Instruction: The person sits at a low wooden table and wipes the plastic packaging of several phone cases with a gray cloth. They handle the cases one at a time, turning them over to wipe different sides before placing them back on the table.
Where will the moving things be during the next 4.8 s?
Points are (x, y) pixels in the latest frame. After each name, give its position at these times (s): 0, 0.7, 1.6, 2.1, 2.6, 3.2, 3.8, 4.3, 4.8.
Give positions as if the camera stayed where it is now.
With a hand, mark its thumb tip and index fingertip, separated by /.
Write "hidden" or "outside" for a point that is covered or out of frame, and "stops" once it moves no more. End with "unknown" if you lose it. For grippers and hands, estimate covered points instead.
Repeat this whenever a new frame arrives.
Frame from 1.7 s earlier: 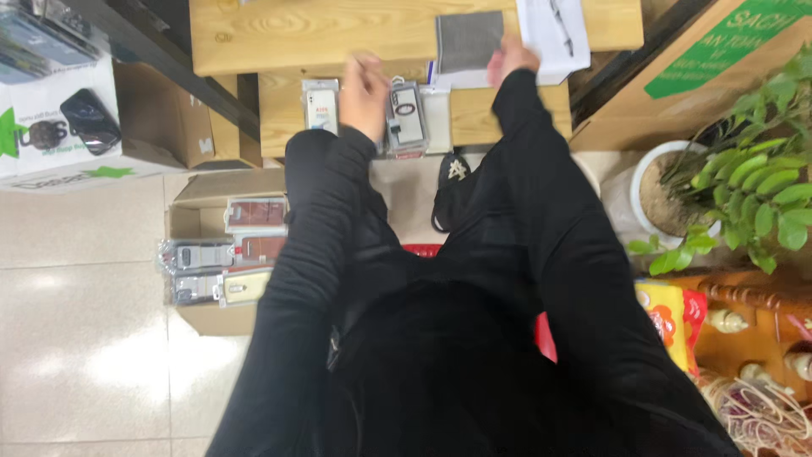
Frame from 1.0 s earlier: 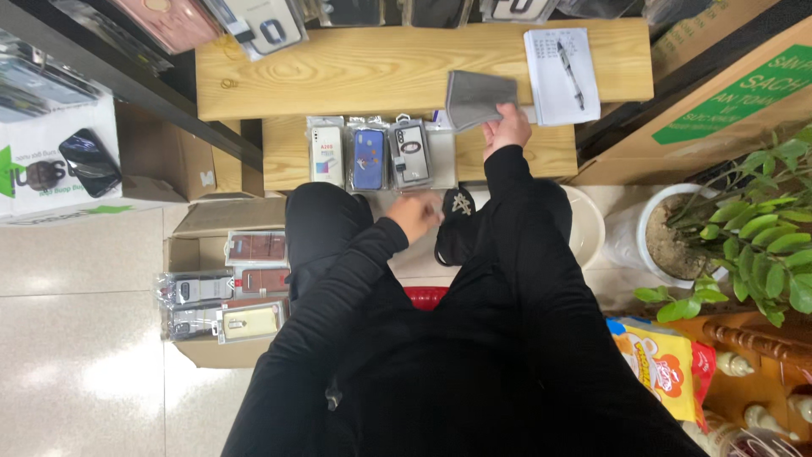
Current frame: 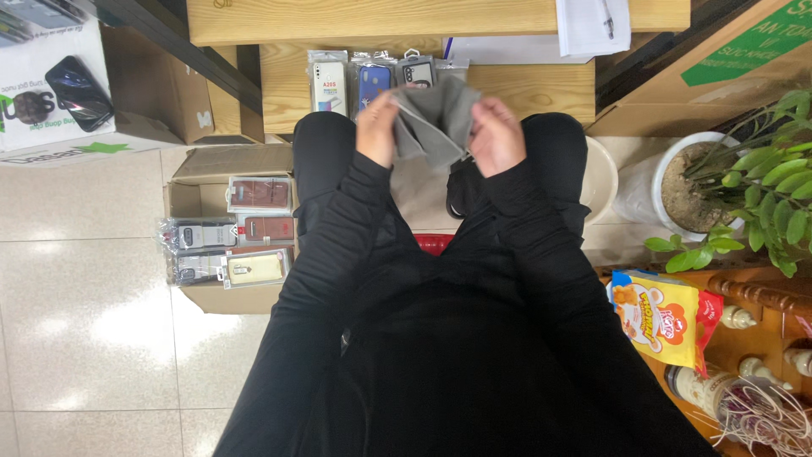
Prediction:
gray cloth: (434, 121) (413, 131) (444, 103) (426, 135) (461, 73) (482, 156) (438, 143) (436, 185) (435, 183)
left hand: (399, 99)/(418, 88) (416, 100)/(424, 99) (320, 73)/(352, 36) (334, 142)/(335, 111) (281, 45)/(289, 83) (491, 170)/(492, 131) (438, 150)/(414, 94) (442, 169)/(451, 158) (438, 171)/(446, 169)
right hand: (471, 108)/(474, 107) (424, 153)/(429, 145) (579, 99)/(565, 59) (547, 156)/(558, 116) (649, 60)/(634, 48) (474, 114)/(462, 95) (465, 151)/(483, 144) (456, 169)/(481, 137) (447, 172)/(451, 154)

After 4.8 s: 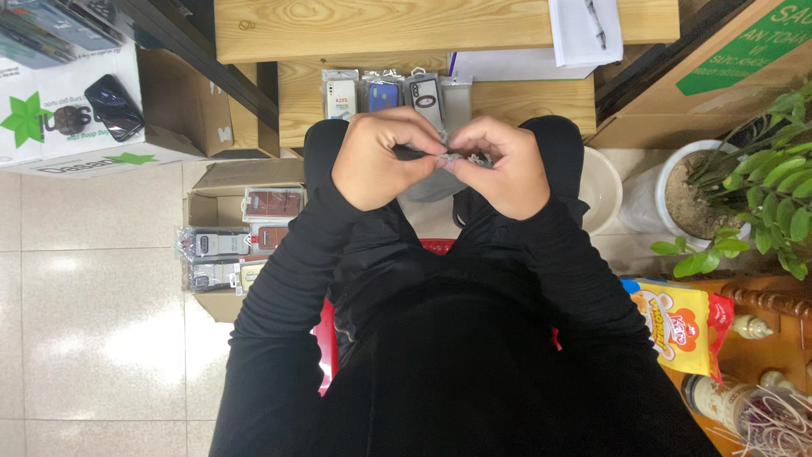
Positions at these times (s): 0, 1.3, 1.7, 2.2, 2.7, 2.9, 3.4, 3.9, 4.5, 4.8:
gray cloth: (438, 175) (424, 143) (431, 143) (434, 145) (436, 136) (430, 145) (427, 147) (433, 143) (429, 155) (422, 156)
left hand: (440, 162)/(447, 158) (313, 136)/(286, 103) (322, 136)/(306, 107) (315, 134)/(299, 119) (357, 129)/(352, 124) (407, 145)/(398, 137) (440, 158)/(427, 144) (436, 166)/(426, 148) (433, 165)/(420, 150) (436, 171)/(424, 151)
right hand: (450, 166)/(453, 148) (537, 159)/(576, 105) (547, 143)/(560, 133) (567, 143)/(584, 140) (526, 119)/(542, 115) (463, 142)/(472, 129) (431, 165)/(441, 144) (438, 174)/(445, 148) (436, 176)/(448, 146) (436, 180)/(453, 128)

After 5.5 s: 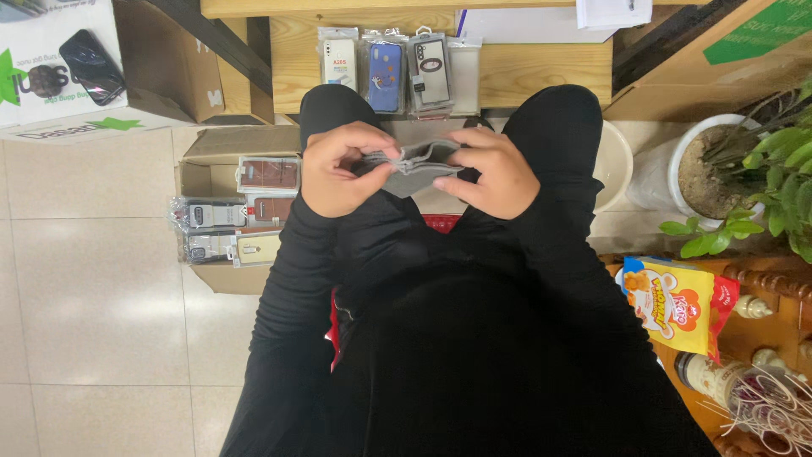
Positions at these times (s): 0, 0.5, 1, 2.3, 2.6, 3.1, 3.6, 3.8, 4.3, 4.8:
gray cloth: (416, 168) (431, 154) (447, 172) (428, 148) (435, 172) (441, 150) (452, 14) outside outside outside
left hand: (398, 163)/(394, 149) (387, 153)/(383, 120) (408, 177)/(414, 152) (475, 201)/(464, 181) (401, 137)/(405, 150) (395, 112)/(403, 116) outside outside outside outside
right hand: (436, 185)/(447, 174) (472, 152)/(476, 147) (474, 158)/(477, 125) (478, 111)/(431, 150) (472, 144)/(439, 141) (491, 117)/(459, 112) outside outside outside outside

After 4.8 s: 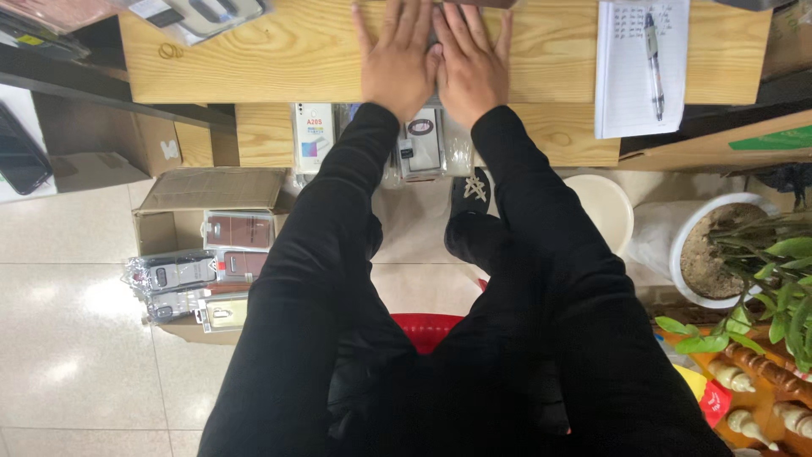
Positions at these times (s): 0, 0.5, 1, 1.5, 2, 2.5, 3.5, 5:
gray cloth: (434, 36) (437, 52) (441, 55) (432, 102) (486, 121) (561, 101) (553, 98) (441, 123)
clear phone case in plastic packaging: (458, 147) (458, 147) (458, 147) (458, 147) (458, 147) (458, 147) (458, 147) (436, 55)
left hand: (448, 44)/outside (395, 41)/outside (397, 88)/(405, 110) (424, 128)/(421, 112) (421, 171)/(405, 168) (453, 166)/(456, 188) (470, 163)/(471, 170) (409, 187)/(422, 110)
right hand: (436, 48)/(431, 9) (480, 39)/(507, 0) (508, 125)/(502, 113) (476, 95)/(448, 111) (554, 98)/(502, 83) (639, 80)/(594, 59) (638, 67)/(594, 51) (413, 210)/(398, 136)

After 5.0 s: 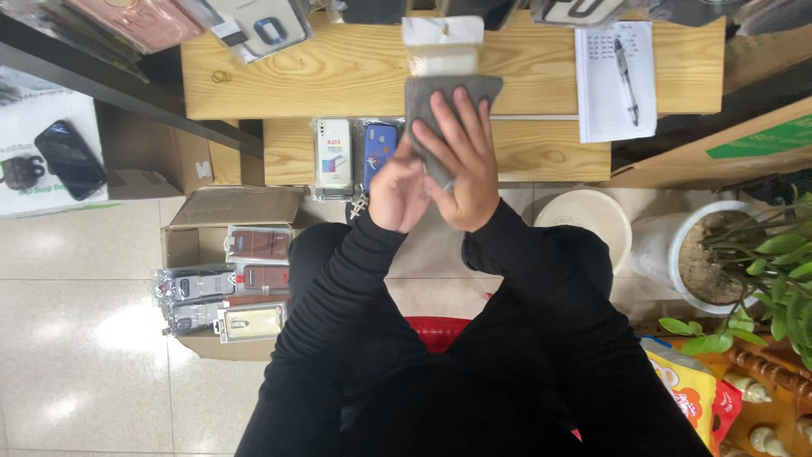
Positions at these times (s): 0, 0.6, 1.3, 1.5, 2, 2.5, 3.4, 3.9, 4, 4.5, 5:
gray cloth: (447, 117) (490, 138) (446, 127) (418, 156) (448, 168) (475, 156) (465, 163) (511, 131) (486, 149) (521, 118) (443, 162)
clear phone case in plastic packaging: (441, 70) (407, 105) (434, 106) (398, 96) (344, 88) (379, 107) (369, 104) (406, 106) (391, 100) (462, 134) (409, 94)
left hand: (421, 176)/(431, 116) (390, 115)/(411, 94) (413, 130)/(443, 115) (367, 120)/(419, 106) (295, 88)/(306, 63) (429, 134)/(423, 116) (416, 134)/(409, 112) (431, 143)/(417, 110) (408, 135)/(392, 97) (455, 185)/(463, 133) (386, 109)/(411, 91)
right hand: (425, 185)/(413, 126) (536, 138)/(505, 120) (423, 194)/(414, 142) (399, 225)/(384, 177) (493, 152)/(464, 140) (490, 168)/(483, 135) (480, 175)/(488, 139) (534, 163)/(528, 138) (499, 168)/(476, 129) (523, 146)/(518, 92) (455, 225)/(436, 166)

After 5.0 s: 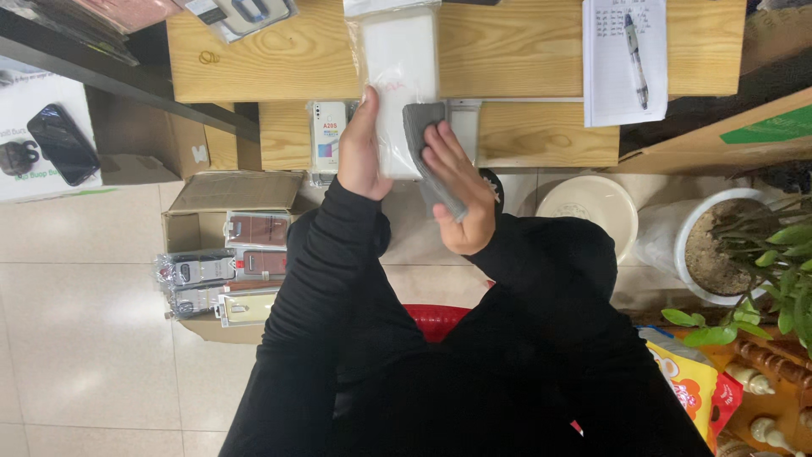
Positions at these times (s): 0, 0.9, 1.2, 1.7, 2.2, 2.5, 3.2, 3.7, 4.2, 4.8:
gray cloth: (429, 152) (426, 148) (485, 91) (484, 121) (422, 166) (478, 118) (410, 182) (490, 142) (484, 125) (409, 179)
clear phone case in plastic packaging: (398, 79) (417, 83) (449, 134) (423, 113) (428, 101) (457, 182) (394, 108) (469, 163) (460, 145) (389, 91)
left hand: (373, 95)/(400, 75) (382, 106)/(455, 112) (444, 138)/(463, 120) (396, 108)/(433, 88) (428, 121)/(419, 84) (461, 153)/(467, 129) (388, 110)/(382, 73) (467, 162)/(467, 119) (474, 166)/(471, 111) (365, 96)/(407, 81)
right hand: (440, 220)/(422, 157) (401, 211)/(394, 157) (467, 147)/(469, 90) (485, 155)/(479, 104) (425, 218)/(409, 165) (485, 163)/(472, 110) (420, 217)/(401, 171) (503, 168)/(483, 112) (492, 149)/(481, 94) (399, 244)/(387, 186)

